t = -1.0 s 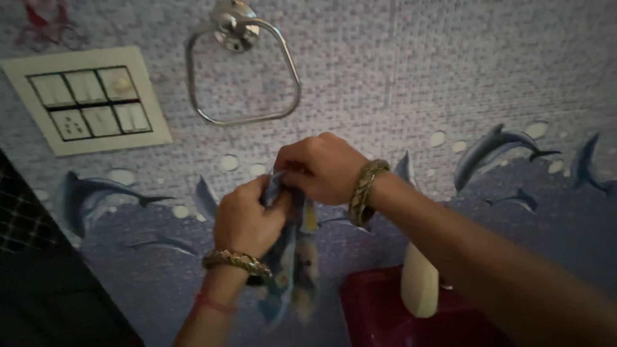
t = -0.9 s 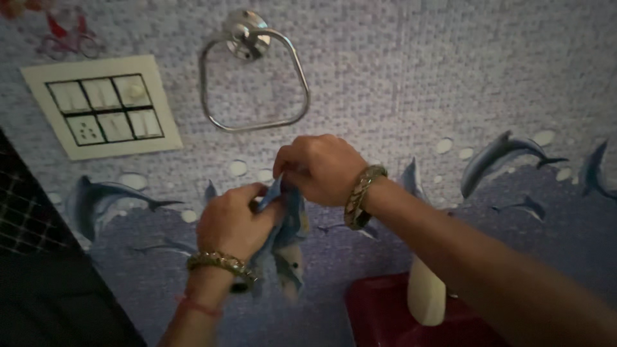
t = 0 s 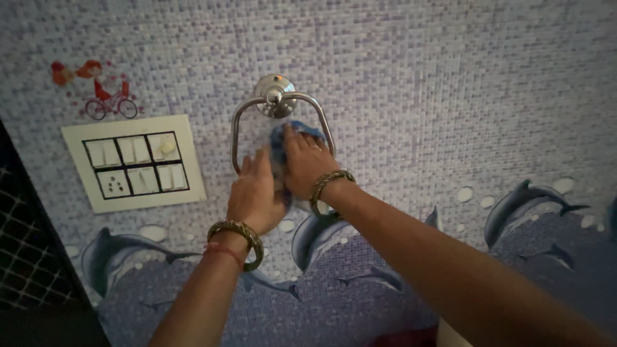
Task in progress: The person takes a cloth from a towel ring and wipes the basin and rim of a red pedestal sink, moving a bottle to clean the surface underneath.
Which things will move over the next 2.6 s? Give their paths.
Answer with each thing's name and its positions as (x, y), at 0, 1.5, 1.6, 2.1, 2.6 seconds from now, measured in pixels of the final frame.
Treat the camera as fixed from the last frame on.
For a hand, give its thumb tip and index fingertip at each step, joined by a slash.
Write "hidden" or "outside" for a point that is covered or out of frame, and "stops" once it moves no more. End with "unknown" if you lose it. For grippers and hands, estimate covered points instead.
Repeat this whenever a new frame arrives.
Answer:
blue patterned cloth: (287, 154) (275, 204) (287, 208) (269, 204) (269, 204)
cream bottle with orange cap: (451, 336) (451, 336) (451, 336) (451, 336) (435, 314)
left hand: (280, 194)/(263, 146) (261, 220)/(258, 204) (260, 225)/(256, 204) (371, 269)/(343, 235) (455, 338)/(413, 296)
right hand: (287, 168)/(290, 121) (303, 199)/(275, 166) (328, 204)/(302, 177) (455, 254)/(469, 227) (440, 304)/(432, 292)

